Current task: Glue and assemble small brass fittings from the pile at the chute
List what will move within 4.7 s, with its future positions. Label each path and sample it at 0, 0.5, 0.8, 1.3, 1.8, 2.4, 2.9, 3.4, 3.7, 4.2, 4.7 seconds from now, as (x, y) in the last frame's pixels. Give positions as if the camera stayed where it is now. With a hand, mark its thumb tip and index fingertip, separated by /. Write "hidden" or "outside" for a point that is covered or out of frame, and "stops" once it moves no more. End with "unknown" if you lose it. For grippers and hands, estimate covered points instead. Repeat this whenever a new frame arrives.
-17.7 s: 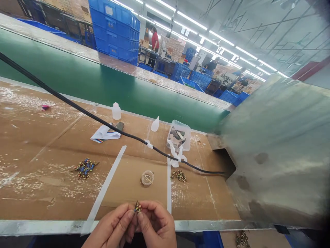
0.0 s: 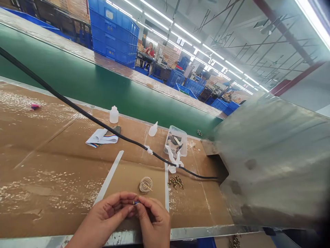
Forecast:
small blue connector: (135, 203) (136, 204) (135, 204) (135, 199) (136, 195) (135, 195) (134, 196) (133, 196) (134, 196) (132, 197) (131, 198)
thin wooden glue stick: (148, 187) (148, 187) (148, 187) (150, 188) (149, 186) (154, 187) (143, 196) (140, 199) (141, 199) (142, 198) (149, 187)
left hand: (136, 208)/(137, 199) (134, 210)/(138, 204) (134, 210)/(139, 201) (135, 206)/(138, 199) (135, 204)/(139, 195) (135, 201)/(138, 194) stops
right hand: (139, 205)/(136, 201) (142, 206)/(134, 203) (141, 209)/(136, 197) (154, 202)/(152, 194) (154, 188)/(151, 187) (163, 189)/(159, 192) (156, 196)/(151, 199) (149, 202)/(145, 202) (152, 201)/(146, 204) (154, 199)/(150, 201) (156, 188)/(153, 190)

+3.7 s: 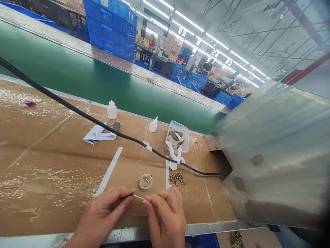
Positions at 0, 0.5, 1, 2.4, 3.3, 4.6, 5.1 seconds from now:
small blue connector: (132, 194) (131, 195) (130, 196) (128, 196) (132, 195) hidden (132, 206)
thin wooden glue stick: (139, 198) (140, 196) (149, 184) (137, 199) (144, 193) (148, 184) (148, 184)
left hand: (132, 197)/(136, 194) (131, 198)/(132, 195) (133, 199)/(131, 200) (130, 198)/(129, 198) (131, 198)/(134, 195) unknown
right hand: (150, 200)/(145, 203) (153, 199)/(148, 200) (155, 186)/(152, 188) (149, 201)/(145, 205) (157, 196)/(151, 198) (177, 180)/(171, 177) (174, 186)/(169, 186)

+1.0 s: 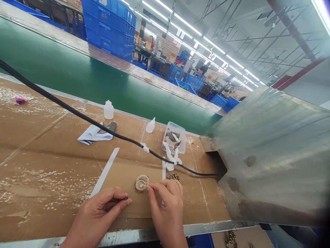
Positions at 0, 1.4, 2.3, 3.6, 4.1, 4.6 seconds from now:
small blue connector: (126, 198) (124, 198) (128, 197) hidden (128, 207) (130, 210)
thin wooden glue stick: (145, 185) (133, 200) (140, 195) (144, 185) stops
right hand: (151, 187)/(148, 190) (145, 202)/(141, 206) (153, 197)/(148, 200) (173, 181)/(168, 178) (170, 187)/(166, 187) (145, 211)/(145, 211)

